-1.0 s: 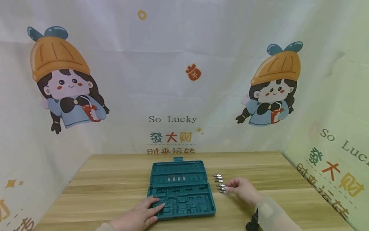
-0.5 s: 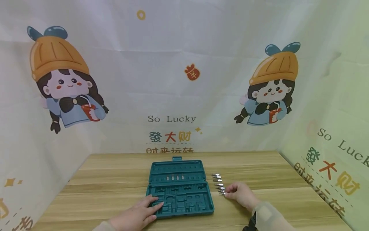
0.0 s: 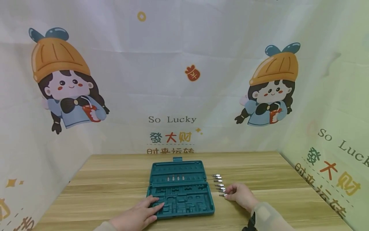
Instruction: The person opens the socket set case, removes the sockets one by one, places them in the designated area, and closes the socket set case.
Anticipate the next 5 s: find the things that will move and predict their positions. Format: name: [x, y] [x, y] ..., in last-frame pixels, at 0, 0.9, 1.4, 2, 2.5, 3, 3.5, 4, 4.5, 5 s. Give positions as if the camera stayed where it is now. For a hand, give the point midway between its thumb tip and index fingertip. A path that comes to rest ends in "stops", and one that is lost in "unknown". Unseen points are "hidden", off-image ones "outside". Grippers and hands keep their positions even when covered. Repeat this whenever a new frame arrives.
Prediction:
right hand: [218, 189] [217, 182] [188, 167] [180, 172] [180, 173] [179, 173] [180, 173] stops

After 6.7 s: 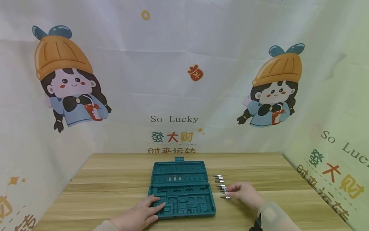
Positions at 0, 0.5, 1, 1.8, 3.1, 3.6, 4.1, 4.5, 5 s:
right hand: [219, 188] [220, 193] [217, 190] [209, 174] [176, 173] stops

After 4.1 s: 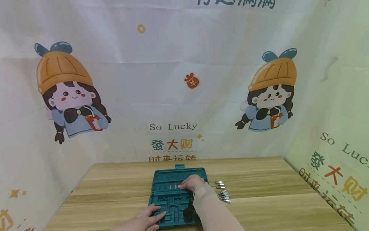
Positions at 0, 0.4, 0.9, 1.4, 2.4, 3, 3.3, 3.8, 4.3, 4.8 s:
silver bit socket: [180, 187] [180, 186] [180, 186] [180, 185] [183, 181] [202, 180] [212, 184] [225, 199] [227, 204] [227, 202]
right hand: [177, 180] [176, 180] [177, 180] [177, 180] [178, 177] [197, 177] [208, 180] [220, 194] [222, 199] [222, 198]

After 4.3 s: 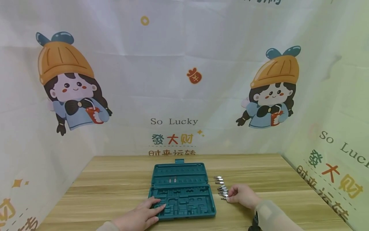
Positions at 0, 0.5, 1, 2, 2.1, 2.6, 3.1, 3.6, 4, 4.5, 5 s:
right hand: [220, 193] [221, 193] [220, 191] [175, 171] [174, 172] [172, 175] [171, 174] [172, 174] [172, 174] [172, 175] [172, 171]

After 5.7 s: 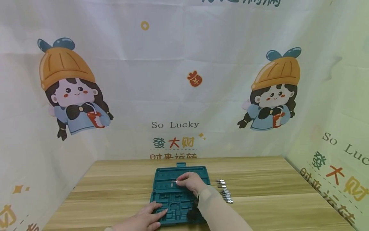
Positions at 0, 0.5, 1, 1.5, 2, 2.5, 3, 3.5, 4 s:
silver bit socket: [176, 182] [185, 180] [212, 184] [226, 195] [229, 204] stops
right hand: [173, 177] [183, 176] [206, 179] [221, 191] [223, 198] [224, 198] [210, 184] [179, 176] [169, 175]

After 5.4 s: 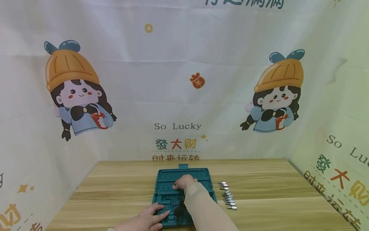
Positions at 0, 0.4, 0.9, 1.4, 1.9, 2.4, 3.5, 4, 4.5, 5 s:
silver bit socket: [174, 187] [174, 186] [173, 185] [173, 181] [174, 182] [185, 181] [230, 199] [233, 210] stops
right hand: [171, 180] [171, 180] [170, 180] [170, 177] [171, 177] [182, 178] [224, 196] [226, 204] [227, 204] [227, 200]

